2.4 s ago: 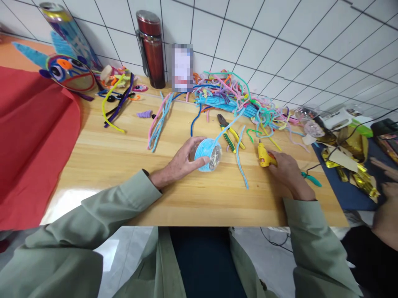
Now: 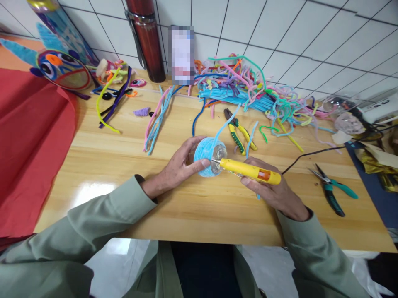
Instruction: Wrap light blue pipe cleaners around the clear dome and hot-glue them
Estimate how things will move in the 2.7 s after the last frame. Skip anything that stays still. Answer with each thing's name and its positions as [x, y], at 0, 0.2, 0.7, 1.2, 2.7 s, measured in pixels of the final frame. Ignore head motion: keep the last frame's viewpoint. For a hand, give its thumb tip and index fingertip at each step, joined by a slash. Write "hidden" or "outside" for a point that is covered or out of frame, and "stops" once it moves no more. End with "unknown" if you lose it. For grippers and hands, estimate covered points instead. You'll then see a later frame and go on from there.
yellow hot glue gun: [249, 171] [249, 171] [249, 170] [249, 168] [284, 163]
right hand: [239, 177]/[245, 181] [240, 178]/[245, 181] [239, 178]/[245, 181] [240, 177]/[240, 177] [273, 166]/[269, 157]

